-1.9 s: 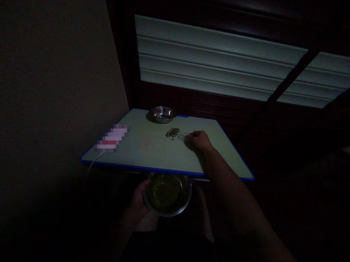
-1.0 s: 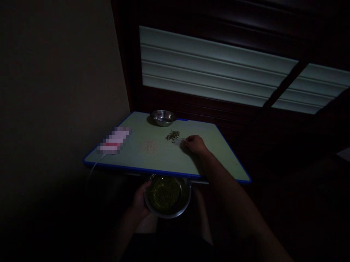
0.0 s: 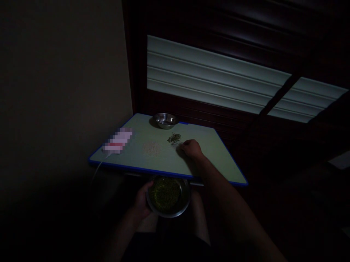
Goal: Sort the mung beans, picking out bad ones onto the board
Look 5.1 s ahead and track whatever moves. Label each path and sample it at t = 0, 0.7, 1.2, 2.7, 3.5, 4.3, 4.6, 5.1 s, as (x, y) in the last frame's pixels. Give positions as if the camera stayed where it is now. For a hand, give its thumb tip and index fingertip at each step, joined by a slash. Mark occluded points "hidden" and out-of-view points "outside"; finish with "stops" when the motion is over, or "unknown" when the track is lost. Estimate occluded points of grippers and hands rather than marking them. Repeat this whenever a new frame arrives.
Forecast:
steel bowl of mung beans: (168, 196) (167, 195) (166, 194) (168, 188) (178, 191) (172, 191) stops
clear plastic scraper: (177, 146) (164, 144) (161, 143) (181, 136) (182, 140) (181, 141) (179, 142) (177, 141)
left hand: (155, 183)/(159, 181) (153, 182)/(159, 179) (154, 182)/(158, 182) (155, 175)/(160, 174) (164, 181)/(168, 179) (159, 181)/(163, 179) stops
right hand: (181, 146)/(181, 147) (167, 148)/(170, 148) (162, 147)/(163, 148) (185, 137)/(187, 135) (187, 142)/(184, 140) (185, 143)/(183, 143) (184, 144)/(182, 144) (183, 144)/(180, 143)

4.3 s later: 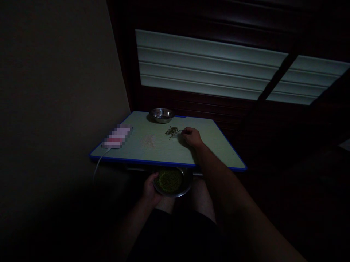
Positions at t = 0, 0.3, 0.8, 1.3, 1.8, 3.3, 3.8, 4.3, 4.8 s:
clear plastic scraper: (178, 133) (176, 135) (175, 134) (174, 133) (174, 134) (174, 135) (173, 135) (173, 133) (168, 139)
right hand: (182, 135)/(181, 135) (182, 136)/(180, 136) (181, 136)/(178, 135) (180, 135)/(177, 135) (180, 135)/(177, 135) (180, 135)/(177, 135) (179, 136)/(176, 136) (177, 135)/(175, 135) (173, 139)/(171, 139)

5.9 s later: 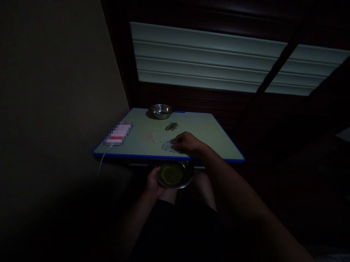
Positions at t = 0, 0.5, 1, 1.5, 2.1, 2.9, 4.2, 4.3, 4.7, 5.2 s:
clear plastic scraper: (168, 145) (167, 150) (167, 137) (165, 139) (165, 149) (177, 129) (180, 126) (182, 124) (179, 127) (176, 128)
left hand: (161, 167)/(166, 164) (161, 167)/(165, 163) (157, 167)/(160, 164) (156, 167)/(159, 163) (156, 167)/(159, 163) stops
right hand: (173, 148)/(172, 146) (173, 153)/(172, 150) (171, 139)/(171, 137) (169, 141)/(164, 138) (171, 151)/(170, 150) (179, 129)/(181, 130) (185, 127)/(183, 125) (186, 127)/(184, 124) (184, 127)/(182, 126) (182, 130)/(179, 129)

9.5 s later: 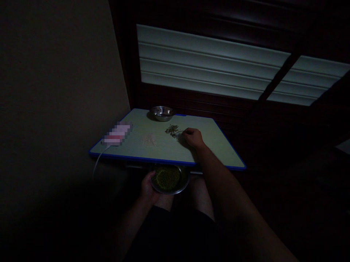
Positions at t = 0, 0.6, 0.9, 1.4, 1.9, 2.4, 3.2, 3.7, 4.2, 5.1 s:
clear plastic scraper: (179, 135) (179, 136) (178, 137) (173, 145) (168, 153) (167, 152) (182, 132) stops
right hand: (183, 134)/(181, 135) (183, 135)/(182, 136) (184, 139)/(182, 135) (179, 148)/(177, 142) (175, 155)/(173, 149) (175, 153)/(172, 147) (188, 134)/(186, 132) (186, 134)/(183, 132) stops

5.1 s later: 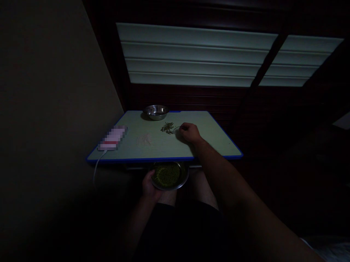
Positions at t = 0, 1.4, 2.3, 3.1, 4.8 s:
clear plastic scraper: (176, 130) (175, 130) (173, 131) (169, 135) (170, 136)
right hand: (181, 130)/(179, 131) (180, 130)/(178, 130) (178, 131)/(177, 131) (174, 134)/(172, 134) (173, 136)/(173, 134)

